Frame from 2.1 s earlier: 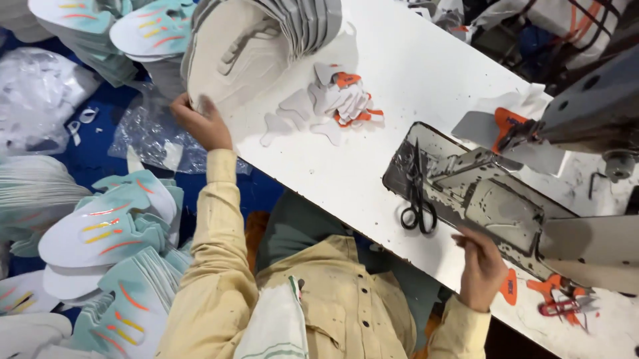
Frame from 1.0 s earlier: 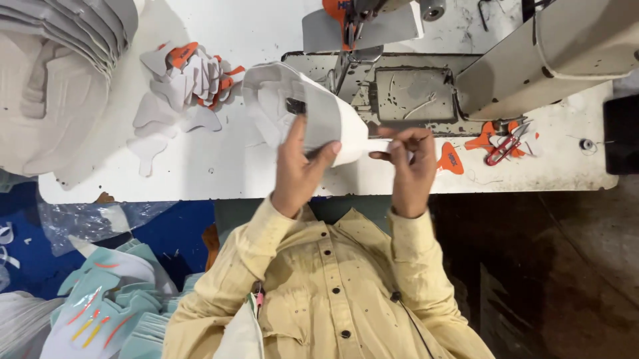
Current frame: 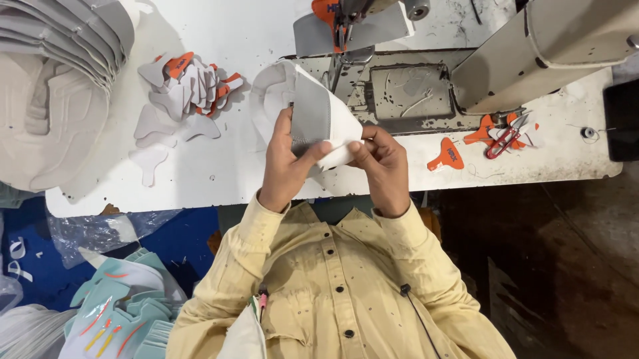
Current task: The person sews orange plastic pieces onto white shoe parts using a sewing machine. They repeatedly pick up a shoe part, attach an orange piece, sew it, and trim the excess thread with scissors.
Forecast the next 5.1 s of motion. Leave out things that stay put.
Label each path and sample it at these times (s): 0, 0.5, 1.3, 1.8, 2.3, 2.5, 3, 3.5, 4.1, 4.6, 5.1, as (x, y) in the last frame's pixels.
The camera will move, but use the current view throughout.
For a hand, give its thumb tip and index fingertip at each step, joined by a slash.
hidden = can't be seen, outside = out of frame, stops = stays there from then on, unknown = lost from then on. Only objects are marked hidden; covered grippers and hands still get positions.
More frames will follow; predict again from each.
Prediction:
orange HRX heel piece: (202, 127) (202, 127) (202, 127) (202, 127) (202, 127) (202, 127) (212, 124) (221, 124) (231, 163) (291, 162) (327, 134)
left hand: (326, 143)/(310, 109) (329, 144)/(313, 120) (320, 147)/(315, 130) (323, 143)/(319, 133) (323, 146)/(319, 132) (323, 142)/(317, 126) (208, 134)/(192, 119) (197, 140)/(198, 136) (215, 150)/(222, 151) (280, 165)/(279, 154) (317, 140)/(312, 128)
right hand: (355, 143)/(349, 135) (356, 146)/(349, 136) (356, 145)/(345, 129) (367, 142)/(350, 127) (353, 145)/(345, 134) (350, 148)/(349, 133) (348, 143)/(354, 131) (346, 138)/(349, 128) (341, 139)/(343, 125) stops

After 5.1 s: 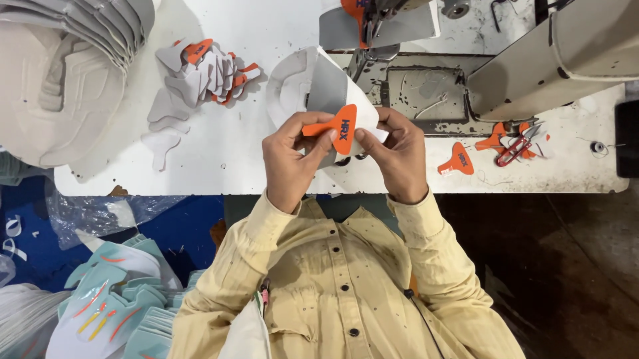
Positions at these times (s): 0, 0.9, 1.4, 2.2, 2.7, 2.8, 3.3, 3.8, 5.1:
grey and white shoe upper: (321, 95) (314, 95) (310, 108) (323, 138) (384, 166) (384, 149) (367, 82) (356, 72) (360, 57)
orange HRX heel piece: (339, 129) (338, 131) (350, 134) (322, 171) (358, 180) (363, 160) (358, 79) (350, 69) (349, 49)
left hand: (334, 132)/(330, 119) (335, 135)/(327, 122) (327, 159)/(321, 126) (324, 176)/(314, 146) (359, 192)/(353, 145) (362, 170)/(352, 126) (358, 93)/(347, 40) (348, 78)/(345, 14) (337, 44)/outside
right hand: (358, 132)/(359, 115) (351, 134)/(357, 121) (359, 135)/(362, 117) (368, 170)/(375, 135) (411, 197)/(364, 163) (407, 184)/(371, 143) (408, 101)/(374, 63) (402, 89)/(367, 52) (395, 97)/(372, 65)

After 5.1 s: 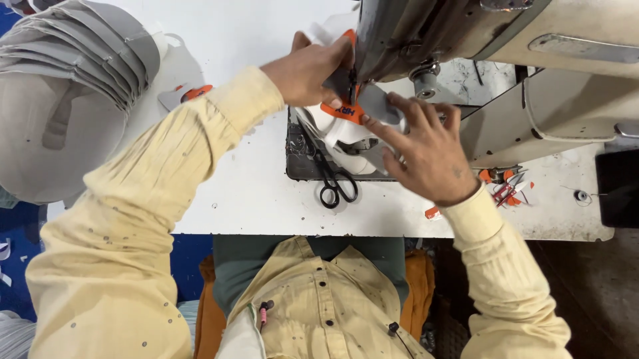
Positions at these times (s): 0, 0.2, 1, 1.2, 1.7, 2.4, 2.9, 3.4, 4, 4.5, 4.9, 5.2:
grey and white shoe upper: (354, 115) (359, 113) (354, 101) (345, 102) (331, 107) (325, 114) (347, 123) (346, 114) (341, 120) stops
grey and white shoe upper with orange tab: (334, 32) (334, 32) (334, 32) (334, 32) (334, 32) (334, 32) (334, 32) (334, 32) (334, 32) (280, 97) (271, 97) (266, 99)
orange HRX heel piece: (344, 109) (345, 106) (337, 89) (339, 87) (330, 88) (322, 97) (337, 116) (332, 100) stops
black scissors: (329, 175) (329, 175) (329, 175) (329, 175) (329, 175) (329, 175) (329, 175) (329, 175) (314, 196) (310, 184) (297, 162) (308, 188)
left hand: (334, 102)/(352, 55) (338, 101)/(360, 59) (337, 76)/(367, 49) (330, 85)/(347, 57) (322, 88)/(327, 56) (320, 102)/(312, 61) (340, 129)/(316, 117) (339, 112)/(312, 105) (284, 140)/(255, 132) (269, 121)/(261, 112) (263, 123)/(259, 116) (254, 125)/(252, 119)
right hand: (387, 151)/(365, 123) (381, 156)/(364, 121) (364, 147)/(360, 106) (382, 138)/(365, 105) (389, 131)/(360, 101) (391, 117)/(369, 93) (380, 66)/(373, 54) (371, 70)/(372, 50) (324, 207)/(330, 179) (312, 203)/(321, 191) (304, 181)/(307, 173) (305, 193)/(314, 189)

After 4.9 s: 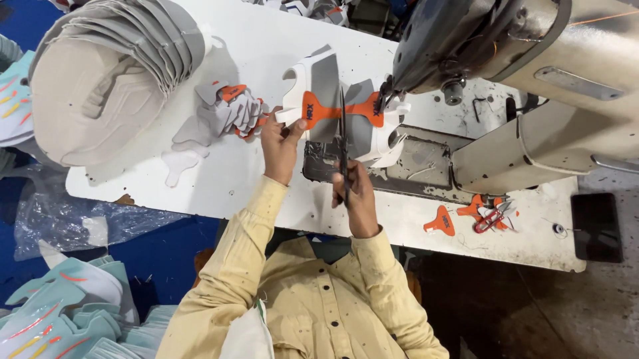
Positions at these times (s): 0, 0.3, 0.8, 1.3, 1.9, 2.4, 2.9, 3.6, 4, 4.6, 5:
grey and white shoe upper: (374, 125) (374, 125) (374, 125) (382, 117) (377, 124) (378, 121) (376, 125) (381, 123) (385, 124) (381, 112) (387, 108)
grey and white shoe upper with orange tab: (313, 98) (309, 99) (337, 21) hidden hidden hidden hidden hidden hidden hidden hidden
orange HRX heel piece: (368, 109) (368, 109) (368, 109) (379, 103) (376, 94) (374, 90) (371, 95) (371, 119) (379, 125) (382, 111) (381, 102)
black scissors: (343, 150) (339, 179) (352, 172) (365, 190) stops
left hand: (306, 118)/(300, 112) (296, 118)/(293, 114) (325, 83)/(303, 51) (384, 117)/(375, 102) (378, 105)/(373, 93) (380, 101)/(370, 96) (349, 100)/(340, 87) (348, 145)/(362, 125) (372, 162)/(376, 133) (369, 148)/(379, 119) (355, 124)/(366, 109)
right hand: (335, 174)/(336, 168) (328, 188)/(336, 186) (364, 195)/(368, 176) (385, 158)/(390, 137) (397, 153)/(394, 126) (405, 145)/(400, 118) (403, 148)/(397, 120) (405, 144)/(395, 125) (418, 122)/(403, 116) (422, 116)/(405, 104) (422, 141)/(418, 125)

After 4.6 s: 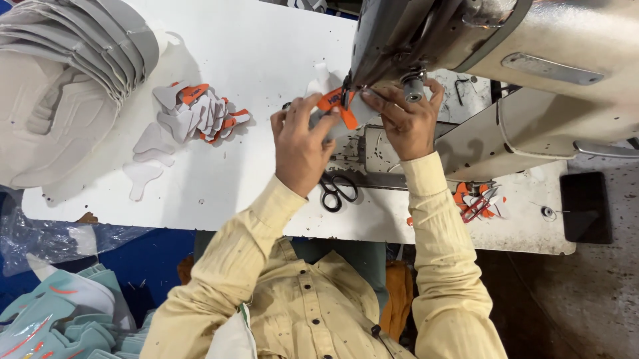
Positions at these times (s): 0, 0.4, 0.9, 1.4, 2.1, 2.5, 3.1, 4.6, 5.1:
grey and white shoe upper: (341, 105) (348, 101) (346, 91) stops
grey and white shoe upper: hidden hidden hidden (41, 129) (302, 176) (312, 149) (316, 151) (308, 148) (310, 154)
orange HRX heel piece: (338, 105) (337, 96) (331, 81) (345, 79) stops
left hand: (332, 144)/(337, 114) (316, 120)/(324, 104) (314, 118)/(321, 95) (40, 180)/(3, 195) (257, 179)/(243, 160) (339, 179)/(329, 157) (328, 188)/(320, 176) (317, 178)/(301, 175) (159, 170)/(135, 168)
right hand: (385, 106)/(365, 95) (387, 132)/(381, 116) (512, 177)/(562, 144) (379, 217)/(370, 210) (346, 195)/(346, 187) (355, 196)/(355, 180) (356, 182)/(348, 172) (341, 179)/(344, 172) (345, 180)/(349, 174)

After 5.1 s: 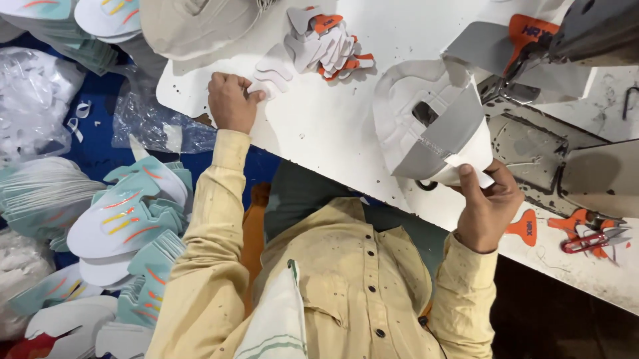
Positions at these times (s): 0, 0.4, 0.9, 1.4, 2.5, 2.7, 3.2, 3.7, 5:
grey and white shoe upper: (431, 125) (444, 129) (457, 122) (456, 118) (447, 116) (447, 117) (424, 124) (457, 195) (504, 110)
orange HRX heel piece: (256, 92) (315, 108) (449, 162) (456, 157) (454, 157) (453, 159) (426, 164) (435, 204) (491, 103)
left hand: (262, 96)/(243, 87) (319, 120)/(313, 115) (450, 165)/(455, 146) (454, 153)/(458, 141) (456, 156)/(459, 140) (445, 162)/(438, 128) (424, 165)/(411, 150) (433, 217)/(444, 176) (484, 108)/(494, 61)
right hand: (463, 166)/(467, 161) (472, 165)/(471, 158) (474, 164)/(473, 157) (472, 163)/(471, 157) (464, 165)/(470, 160) (463, 167)/(471, 160) (451, 181)/(453, 164) (476, 224)/(458, 194) (527, 146)/(516, 90)

